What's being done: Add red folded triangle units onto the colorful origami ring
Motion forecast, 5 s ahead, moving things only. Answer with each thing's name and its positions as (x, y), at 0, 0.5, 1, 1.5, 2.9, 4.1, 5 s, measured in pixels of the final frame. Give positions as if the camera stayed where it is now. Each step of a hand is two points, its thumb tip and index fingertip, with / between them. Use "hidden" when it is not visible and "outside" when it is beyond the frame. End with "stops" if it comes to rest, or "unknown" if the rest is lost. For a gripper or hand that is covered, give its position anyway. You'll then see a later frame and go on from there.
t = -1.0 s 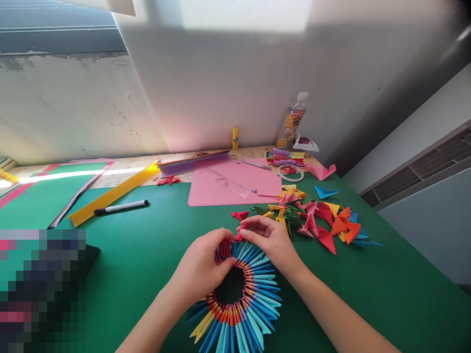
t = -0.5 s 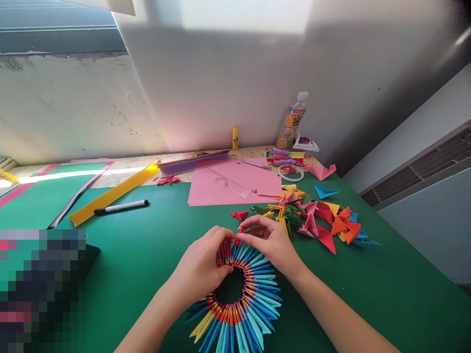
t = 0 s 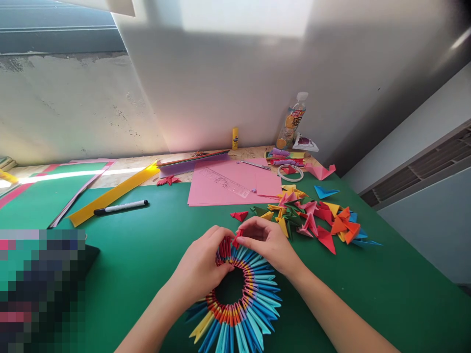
red folded triangle unit: (240, 216) (240, 216) (240, 216) (240, 216) (240, 216) (242, 215) (249, 221)
right hand: (236, 242)/(240, 233) (234, 245)/(238, 235) (233, 248)/(237, 239) (232, 249)/(237, 240) (233, 250)/(236, 242) (247, 222)/(243, 225) (247, 224)/(257, 223)

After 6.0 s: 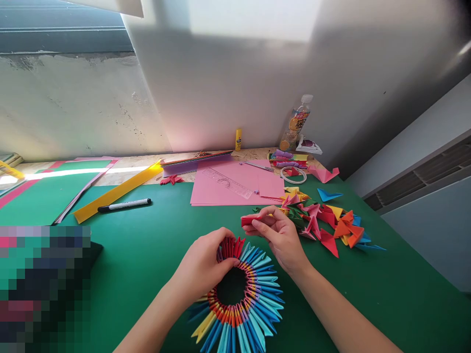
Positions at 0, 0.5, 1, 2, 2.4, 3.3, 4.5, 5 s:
red folded triangle unit: (249, 221) (249, 219) (246, 222) (247, 229) (244, 232) stops
left hand: (238, 259)/(238, 246) (238, 259)/(237, 245) (238, 259)/(238, 246) (237, 243)/(238, 238) (234, 240)/(238, 240) stops
right hand: (253, 221)/(260, 220) (254, 223)/(259, 217) (254, 225)/(250, 220) (252, 226)/(252, 221) (250, 228)/(251, 228) (249, 233)/(247, 232) (249, 231)/(248, 229) (253, 230)/(250, 228)

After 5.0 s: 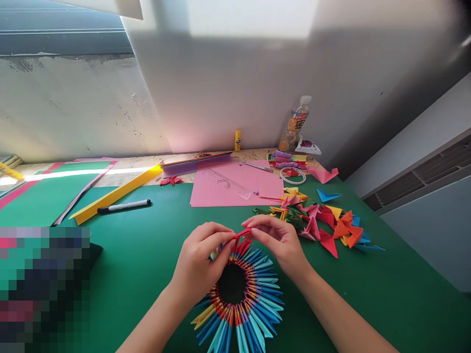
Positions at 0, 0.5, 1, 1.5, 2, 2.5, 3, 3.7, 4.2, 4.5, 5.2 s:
red folded triangle unit: (242, 233) (251, 225) (250, 223) (252, 225) (250, 224) (250, 222) (252, 222) (249, 226) (242, 230) (243, 233) (242, 236)
left hand: (232, 241)/(238, 240) (235, 250)/(242, 232) (236, 260)/(242, 239) (228, 254)/(223, 237) (229, 260)/(229, 243) (231, 260)/(230, 245) (230, 262)/(232, 244) (235, 263)/(236, 247) (234, 267)/(236, 246) (235, 265)/(236, 244) (235, 265)/(233, 251)
right hand: (252, 230)/(249, 228) (255, 224)/(259, 214) (257, 220)/(259, 217) (256, 223)/(259, 218) (255, 223)/(255, 219) (255, 222)/(255, 219) (255, 223)/(255, 214) (249, 223)/(247, 222) (246, 226)/(242, 214) (246, 228)/(245, 222) (245, 230)/(245, 226)

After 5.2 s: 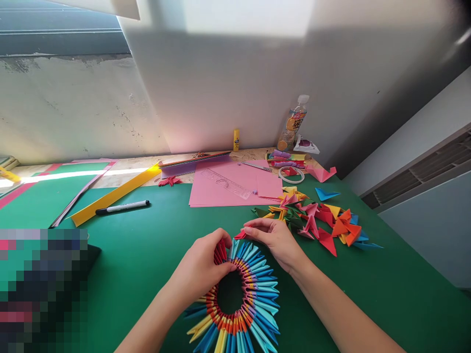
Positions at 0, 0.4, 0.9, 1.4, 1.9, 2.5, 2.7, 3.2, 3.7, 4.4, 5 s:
red folded triangle unit: (241, 235) (241, 236) (240, 236) (239, 234) (237, 233) (238, 234) (238, 234) (238, 235) (238, 238) (237, 242) (236, 246)
right hand: (243, 230)/(244, 226) (244, 230)/(243, 227) (242, 230)/(242, 227) (240, 230)/(238, 223) (239, 230)/(236, 220) (240, 230)/(237, 223) (239, 231)/(236, 221) (239, 230)/(236, 222) (238, 234)/(235, 226) (237, 236)/(239, 234) (236, 240)/(240, 239)

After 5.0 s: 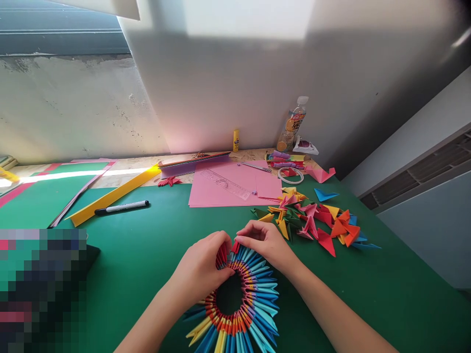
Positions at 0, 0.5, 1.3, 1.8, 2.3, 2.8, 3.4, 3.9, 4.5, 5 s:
left hand: (230, 269)/(229, 257) (230, 269)/(228, 258) (231, 270)/(229, 257) (231, 272)/(230, 256) (233, 273)/(232, 256) (232, 273)/(233, 256) (231, 271)/(233, 252) (230, 269)/(233, 246) stops
right hand: (235, 240)/(239, 239) (234, 245)/(238, 242) (233, 247)/(239, 247) (234, 249)/(240, 248) (234, 250)/(239, 249) (232, 251)/(236, 250) (230, 254)/(234, 246) (229, 255)/(233, 245) (227, 252)/(234, 245) (232, 256)/(233, 243)

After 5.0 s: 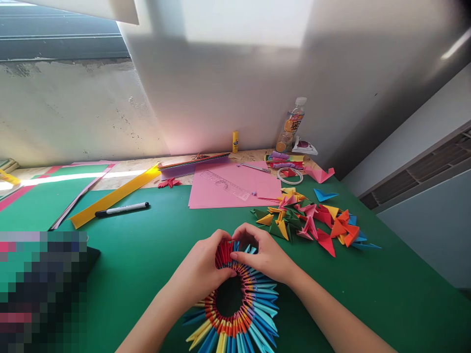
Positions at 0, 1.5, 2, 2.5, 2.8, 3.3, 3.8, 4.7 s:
red folded triangle unit: (326, 242) (326, 242) (319, 248) (273, 244) (240, 228) stops
red folded triangle unit: (324, 216) (324, 216) (324, 216) (324, 216) (324, 216) (323, 214) (329, 202) (246, 224)
cluster of pink, yellow and green folded units: (289, 221) (289, 221) (286, 223) (258, 221) (239, 213) stops
right hand: (232, 257)/(233, 244) (320, 225)/(314, 220) (314, 242)/(316, 241) (272, 237)/(276, 238) (243, 232)/(245, 225) (322, 213)/(324, 206) (331, 202)/(326, 201) (251, 227)/(250, 225)

